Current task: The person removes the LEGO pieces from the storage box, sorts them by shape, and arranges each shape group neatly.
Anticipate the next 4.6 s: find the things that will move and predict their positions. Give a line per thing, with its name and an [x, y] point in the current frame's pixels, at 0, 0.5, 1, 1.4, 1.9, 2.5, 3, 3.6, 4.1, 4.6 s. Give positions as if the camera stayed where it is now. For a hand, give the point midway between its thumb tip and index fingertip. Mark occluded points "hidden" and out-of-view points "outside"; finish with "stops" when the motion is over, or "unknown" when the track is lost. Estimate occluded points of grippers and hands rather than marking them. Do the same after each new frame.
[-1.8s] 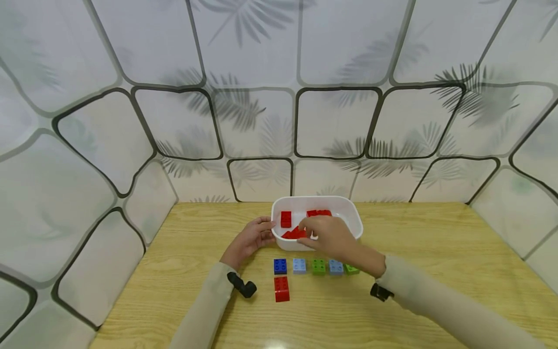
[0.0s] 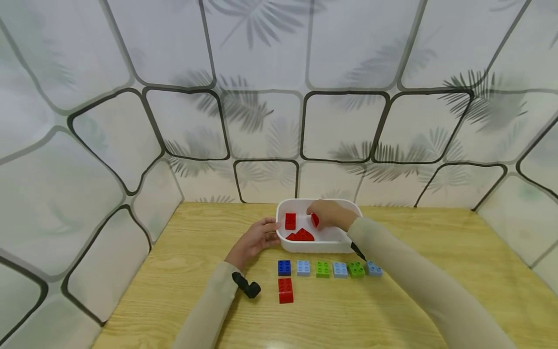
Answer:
red curved LEGO brick: [315, 220] [317, 218] [323, 220] [320, 245] [312, 283] [311, 296] [316, 298] [317, 296] [306, 291] [304, 291]
right hand: [312, 220] [314, 219] [321, 222] [318, 247] [309, 283] [307, 296] [313, 299] [314, 296] [302, 290] [300, 290]

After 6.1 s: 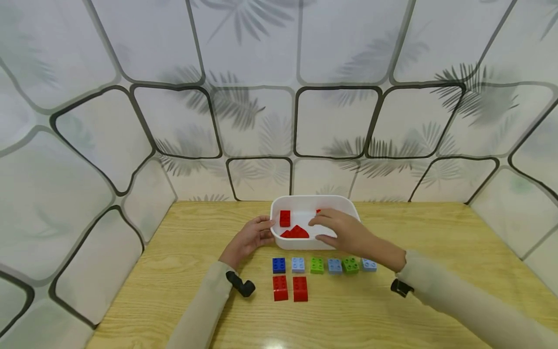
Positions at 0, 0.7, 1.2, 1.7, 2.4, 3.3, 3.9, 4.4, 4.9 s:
red curved LEGO brick: [319, 211] [325, 216] [324, 217] [330, 222] [329, 225] [330, 221] [334, 208] [336, 231] [324, 260]
right hand: [313, 233] [327, 214] [325, 215] [327, 222] [327, 227] [326, 224] [331, 211] [332, 233] [320, 263]

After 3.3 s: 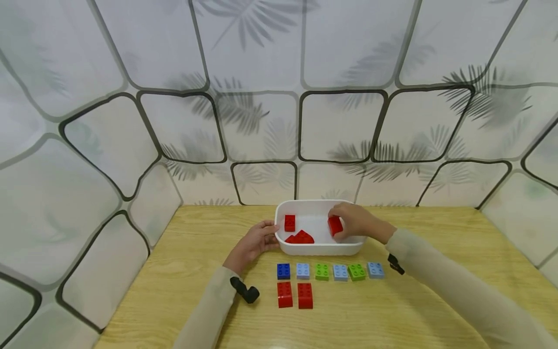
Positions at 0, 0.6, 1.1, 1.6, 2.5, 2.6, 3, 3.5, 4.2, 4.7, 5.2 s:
red curved LEGO brick: [336, 226] [339, 213] [340, 237] [328, 266] [324, 286] [324, 288] [324, 291] stops
right hand: [332, 229] [336, 215] [337, 239] [325, 269] [319, 287] [319, 288] [319, 292] [319, 293] [318, 291] [319, 251] [311, 228]

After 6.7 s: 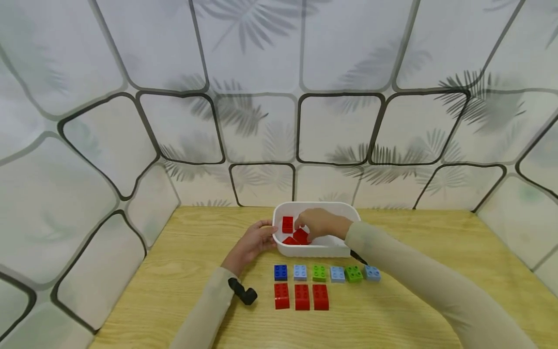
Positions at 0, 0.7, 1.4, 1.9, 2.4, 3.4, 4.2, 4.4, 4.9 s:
red curved LEGO brick: [301, 237] [302, 234] [306, 231] [310, 223] [313, 217] [330, 244] [343, 282] [342, 287] [342, 294]
right hand: [301, 238] [301, 236] [304, 232] [310, 225] [311, 218] [329, 245] [340, 284] [340, 287] [340, 293]

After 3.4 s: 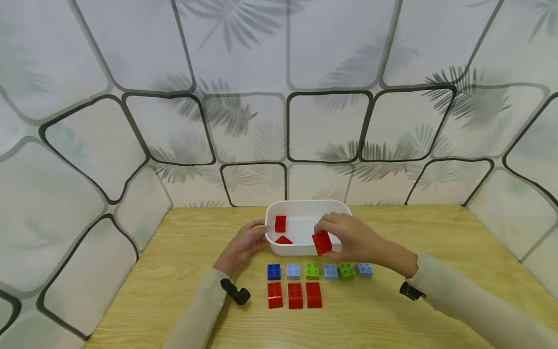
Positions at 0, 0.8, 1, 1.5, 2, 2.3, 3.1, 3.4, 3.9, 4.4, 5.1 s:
red curved LEGO brick: [322, 242] [334, 280] [334, 285] [334, 291] stops
right hand: [320, 243] [332, 281] [332, 284] [332, 291] [329, 291] [329, 291] [327, 288] [326, 284] [312, 255] [288, 222] [278, 221]

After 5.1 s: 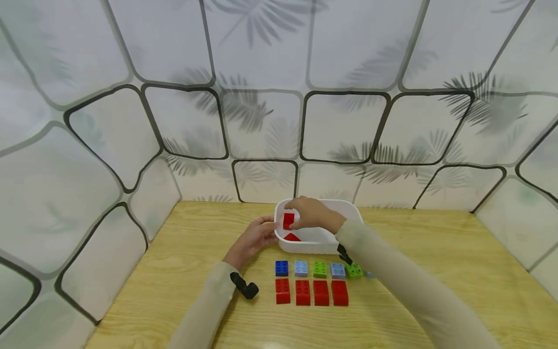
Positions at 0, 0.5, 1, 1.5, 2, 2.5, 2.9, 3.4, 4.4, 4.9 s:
red curved LEGO brick: [289, 221] [288, 221] [287, 221] [293, 224] [295, 224] [297, 224] [306, 224] [331, 246] [357, 289] [361, 292]
right hand: [287, 218] [284, 219] [285, 223] [291, 226] [292, 227] [292, 227] [300, 226] [326, 248] [354, 287] [360, 289]

